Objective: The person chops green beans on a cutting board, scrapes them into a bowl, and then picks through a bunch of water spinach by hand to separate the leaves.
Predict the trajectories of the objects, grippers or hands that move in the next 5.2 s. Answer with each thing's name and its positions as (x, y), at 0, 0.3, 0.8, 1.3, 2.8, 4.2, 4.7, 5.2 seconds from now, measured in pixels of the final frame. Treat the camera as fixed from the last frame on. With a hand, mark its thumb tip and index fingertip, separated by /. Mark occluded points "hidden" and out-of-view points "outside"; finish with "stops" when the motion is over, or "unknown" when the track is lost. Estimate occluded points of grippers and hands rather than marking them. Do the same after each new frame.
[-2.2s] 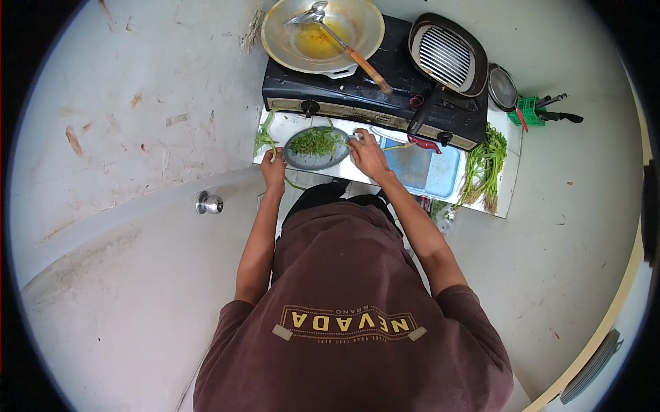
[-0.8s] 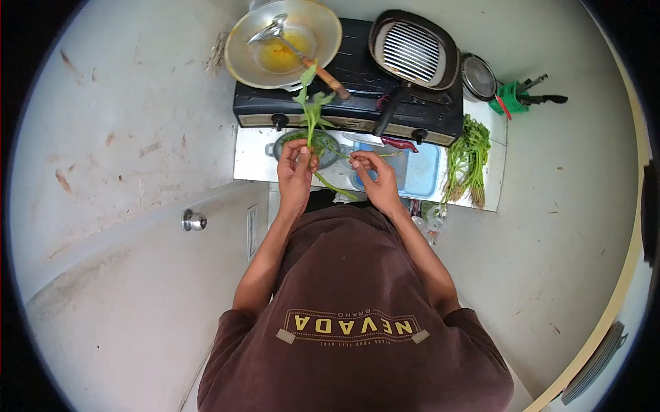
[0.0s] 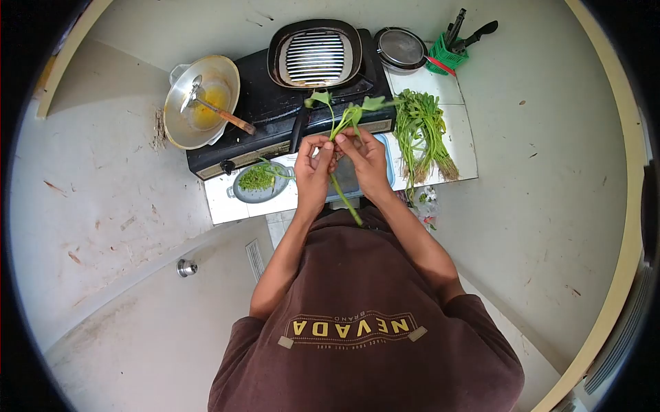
thick leafy water spinach stalk: (330, 147) (330, 156) (346, 154) (339, 147) (306, 161) (330, 152) (309, 152) (306, 156)
left hand: (328, 145)/(331, 143) (314, 134)/(319, 132) (342, 149)/(349, 147) (333, 144)/(338, 142) (302, 159)/(306, 151) (330, 150)/(330, 142) (296, 143)/(299, 139) (301, 153)/(299, 146)
right hand: (339, 139)/(337, 136) (340, 146)/(337, 143) (362, 132)/(357, 128) (349, 137)/(346, 135) (386, 163)/(387, 161) (336, 146)/(335, 142) (341, 177)/(342, 173) (383, 158)/(385, 158)

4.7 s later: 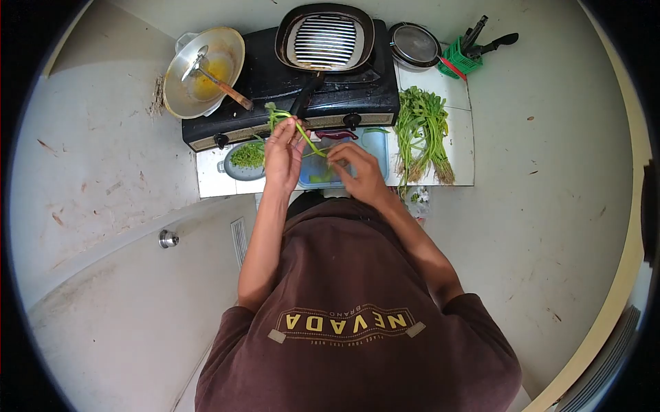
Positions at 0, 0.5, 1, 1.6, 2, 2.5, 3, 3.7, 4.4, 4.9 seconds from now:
thick leafy water spinach stalk: (303, 134) (300, 138) (303, 140) (321, 142) (314, 141) (291, 141) (313, 144) (356, 142) (382, 164) (354, 146)
left hand: (292, 123)/(295, 119) (294, 134)/(294, 127) (298, 136)/(301, 133) (317, 137)/(321, 135) (305, 133)/(310, 131) (286, 129)/(289, 124) (311, 135)/(316, 131) (356, 150)/(360, 144) (381, 146)/(384, 144) (354, 133)/(357, 132)
right hand: (332, 164)/(334, 160) (379, 151)/(382, 152) (373, 146)/(377, 142) (322, 125)/(320, 124) (319, 127)/(317, 126) (375, 141)/(376, 138) (380, 162)/(382, 156) (365, 144)/(369, 137) (391, 166)/(394, 158) (397, 167)/(397, 167)

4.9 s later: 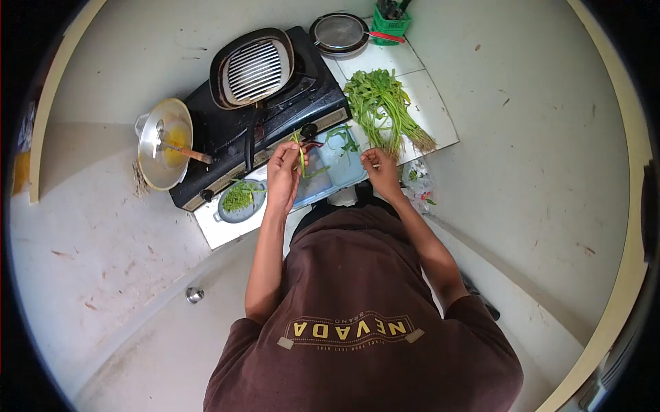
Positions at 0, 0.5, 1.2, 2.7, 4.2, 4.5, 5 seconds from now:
thick leafy water spinach stalk: (302, 159) (294, 166) (300, 165) (283, 182) (285, 179) (282, 187) (293, 175)
left hand: (296, 147)/(300, 145) (296, 157)/(303, 153) (289, 154)/(288, 148) (289, 163)/(294, 160) (293, 171)/(295, 166) (297, 177)/(298, 173) (291, 159)/(293, 154)
right hand: (362, 158)/(364, 157) (347, 155)/(350, 149) (324, 153)/(324, 137) (318, 182)/(319, 176) (304, 177)/(303, 167) (310, 180)/(312, 174) (336, 166)/(337, 162)

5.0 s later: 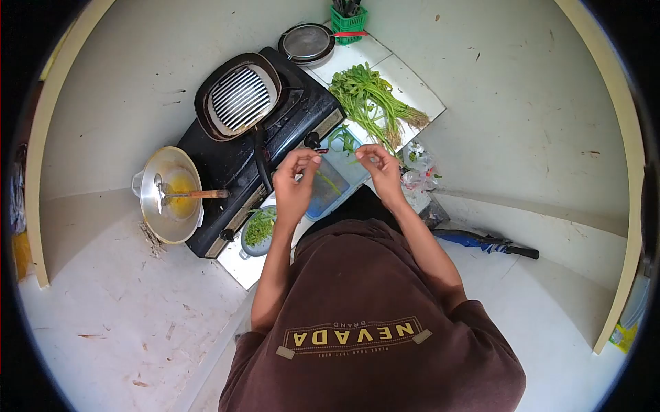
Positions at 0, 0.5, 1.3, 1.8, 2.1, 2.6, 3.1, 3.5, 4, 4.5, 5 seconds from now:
thick leafy water spinach stalk: (322, 177) (312, 187) (302, 219) (290, 217) stops
thin water spinach sprig: (284, 210) (284, 210) (284, 210) (284, 210) (279, 211) (249, 228) (255, 202) (301, 171) (310, 156) (300, 163) (321, 154)
left hand: (318, 160)/(317, 155) (279, 166)/(283, 163) (269, 224)/(270, 222) (269, 228)/(268, 226) (271, 234)/(274, 229) (247, 230)/(248, 220) (271, 193)/(270, 185) (301, 173)/(304, 169) (306, 155)/(313, 152) (297, 162)/(304, 159) (321, 161)/(326, 158)
right hand: (358, 157)/(357, 153) (356, 159)/(352, 157) (324, 188)/(320, 187) (297, 201)/(294, 196) (289, 205)/(287, 204) (277, 225)/(274, 220) (266, 195)/(258, 188) (317, 176)/(313, 169) (365, 171)/(366, 170) (352, 141)/(351, 139) (331, 150)/(328, 148)

